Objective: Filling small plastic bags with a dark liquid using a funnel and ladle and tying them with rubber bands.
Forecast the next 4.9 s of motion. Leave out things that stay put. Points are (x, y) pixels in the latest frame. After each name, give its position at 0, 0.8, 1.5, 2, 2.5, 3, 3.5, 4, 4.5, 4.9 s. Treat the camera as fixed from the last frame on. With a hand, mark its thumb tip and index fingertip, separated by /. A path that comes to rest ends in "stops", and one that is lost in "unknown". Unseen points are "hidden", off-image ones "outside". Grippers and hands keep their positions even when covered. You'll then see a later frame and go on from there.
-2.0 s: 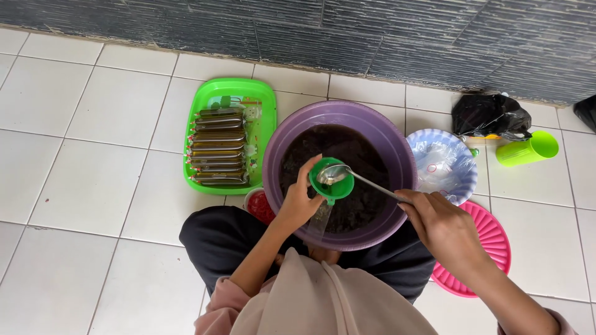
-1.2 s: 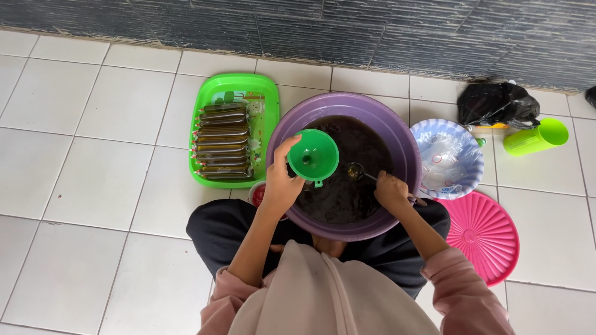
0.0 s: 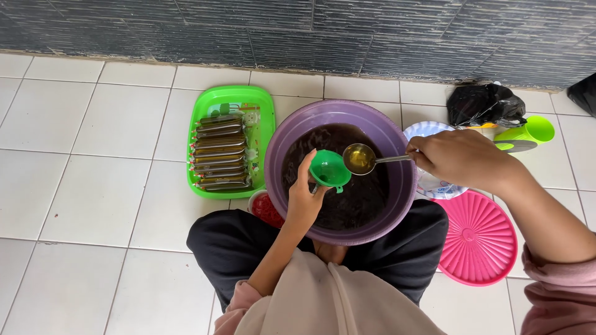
metal ladle: (402, 158) (394, 172) (383, 194) (376, 198) (400, 167) (393, 167) (394, 168) (393, 163) (395, 166) (381, 189)
green plastic funnel: (330, 169) (336, 172) (331, 174) (328, 178) (328, 178) (343, 183) (349, 181) (346, 177) (336, 172) (339, 175)
left hand: (330, 186)/(315, 154) (337, 181)/(318, 152) (330, 187)/(317, 160) (324, 184)/(315, 163) (332, 187)/(316, 160) (346, 191)/(332, 156) (349, 188)/(338, 153) (343, 189)/(334, 154) (338, 186)/(322, 150) (341, 189)/(326, 152)
right hand: (414, 155)/(420, 161) (410, 174)/(406, 169) (379, 187)/(379, 181) (375, 193)/(382, 202) (399, 165)/(403, 166) (389, 167)/(398, 169) (395, 168)/(408, 173) (399, 164)/(399, 159) (399, 164)/(405, 165) (379, 188)/(387, 189)

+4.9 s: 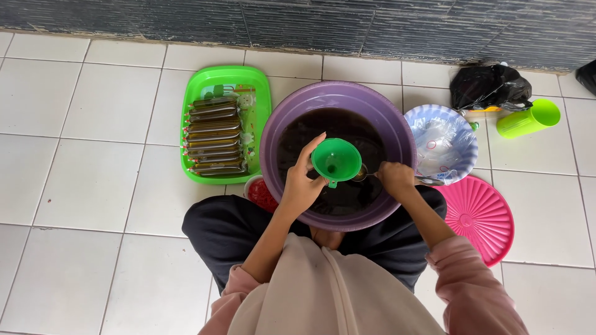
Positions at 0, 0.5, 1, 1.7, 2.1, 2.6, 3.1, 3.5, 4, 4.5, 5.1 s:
metal ladle: (380, 174) (407, 141) (393, 150) (393, 164) (389, 204) (461, 243) (443, 251) stops
green plastic funnel: (336, 160) (334, 161) (341, 162) (333, 156) (353, 157) (452, 191) (499, 213) (582, 225) (472, 244) (471, 250) (471, 250)
small clear plastic tube bag: hidden hidden hidden hidden hidden hidden (469, 209) (500, 204) (503, 201) (459, 175) (357, 167)
left hand: (338, 174)/(323, 136) (335, 174)/(319, 135) (339, 178)/(326, 137) (336, 170)/(312, 127) (353, 169)/(335, 128) (437, 195)/(452, 185) (477, 208)/(492, 197) (518, 212)/(527, 189) (522, 208)/(525, 189) (488, 173)/(486, 152) (369, 153)/(368, 131)
right hand: (378, 173)/(386, 174) (416, 142)/(418, 139) (395, 150)/(407, 148) (400, 173)/(393, 165) (389, 207)/(388, 208) (453, 252)/(461, 251) (517, 238)/(545, 237) (581, 245)/(584, 249) (468, 237)/(476, 236) (453, 179)/(455, 171) (365, 140)/(369, 134)

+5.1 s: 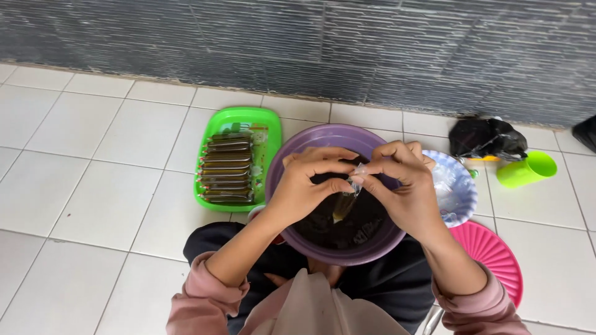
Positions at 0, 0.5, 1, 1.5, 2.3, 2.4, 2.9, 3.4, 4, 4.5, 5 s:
small clear plastic tube bag: (346, 199) (333, 195) (333, 203) (331, 210) (283, 247) (273, 248) (238, 245) (233, 235) (302, 230) (364, 214) (360, 261)
red rubber band: hidden hidden hidden hidden hidden hidden hidden (257, 222) (305, 208) (356, 186) (369, 180)
left hand: (356, 186)/(356, 168) (349, 180)/(342, 178) (339, 189)/(329, 190) (338, 204)/(322, 212) (280, 217)/(280, 229) (262, 215)/(264, 226) (224, 228)/(227, 237) (227, 224)/(230, 231) (300, 217)/(299, 226) (345, 187)/(352, 187) (382, 241)/(377, 242)
right hand: (355, 176)/(359, 171) (340, 170)/(338, 165) (329, 209)/(324, 207) (333, 219)/(322, 217) (271, 234)/(270, 248) (259, 232)/(255, 249) (266, 224)/(266, 222) (249, 221)/(251, 224) (315, 206)/(311, 212) (395, 173)/(373, 192) (377, 231)/(385, 236)

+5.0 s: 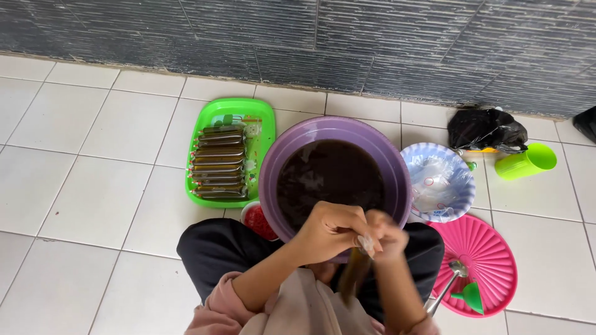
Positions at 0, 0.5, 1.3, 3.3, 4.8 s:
small clear plastic tube bag: (356, 268) (349, 230) (320, 201) (370, 202) (345, 217)
red rubber band: (365, 180) (382, 174) (368, 179) hidden hidden
left hand: (379, 247)/(374, 248) (354, 177)/(353, 180) (338, 172)/(337, 177) (362, 208)/(349, 191) (351, 199)/(348, 207)
right hand: (375, 229)/(382, 234) (442, 160)/(432, 180) (405, 193)/(389, 191) (341, 232)/(343, 214) (341, 215)/(334, 209)

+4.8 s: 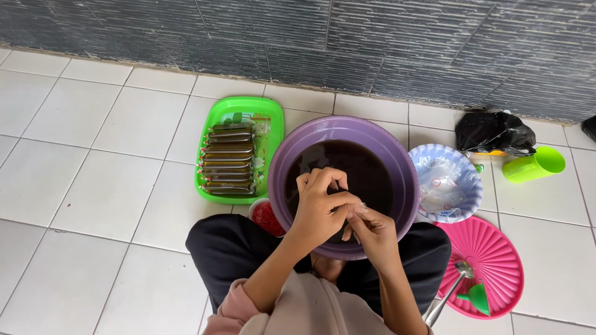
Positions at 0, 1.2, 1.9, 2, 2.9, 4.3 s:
small clear plastic tube bag: (354, 216) (373, 225) (344, 225) (344, 225) (362, 226) (369, 219)
red rubber band: hidden (361, 213) (359, 197) (358, 195) (368, 200) (373, 202)
left hand: (362, 197)/(357, 205) (355, 218)/(354, 214) (369, 209)/(359, 208) (373, 214)/(365, 209) (363, 196)/(362, 200) (367, 209)/(358, 202)
right hand: (349, 215)/(342, 209) (364, 215)/(370, 222) (367, 213)/(365, 211) (367, 213)/(362, 211) (381, 208)/(391, 198) (377, 204)/(394, 196)

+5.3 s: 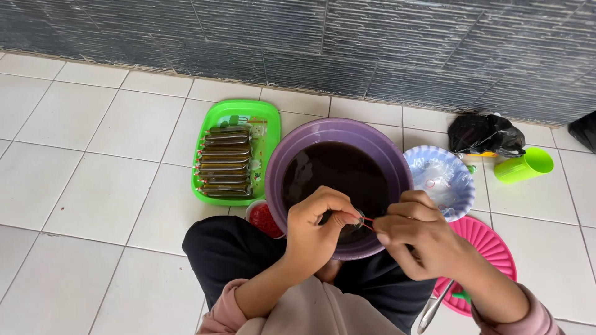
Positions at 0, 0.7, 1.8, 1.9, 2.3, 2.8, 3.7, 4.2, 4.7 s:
small clear plastic tube bag: (352, 226) (353, 212) (328, 208) (331, 200) (309, 202) (250, 204) (230, 162) (223, 166) (223, 166)
red rubber band: (368, 222) (358, 206) (334, 198) (332, 197) (297, 189) (225, 199) hidden hidden hidden
left hand: (360, 207)/(358, 215) (349, 205)/(359, 211) (325, 200)/(320, 195) (323, 198)/(316, 194) (289, 193)/(280, 185) (222, 202)/(223, 197) (217, 158)/(207, 151) (240, 190)/(226, 176) (281, 228)/(278, 215)
right hand: (379, 233)/(394, 246) (379, 202)/(361, 172) (337, 209)/(319, 192) (336, 207)/(322, 185) (336, 186)/(322, 188) (276, 211)/(277, 205) (241, 158)/(248, 149) (242, 186)/(237, 176) (329, 249)/(322, 245)

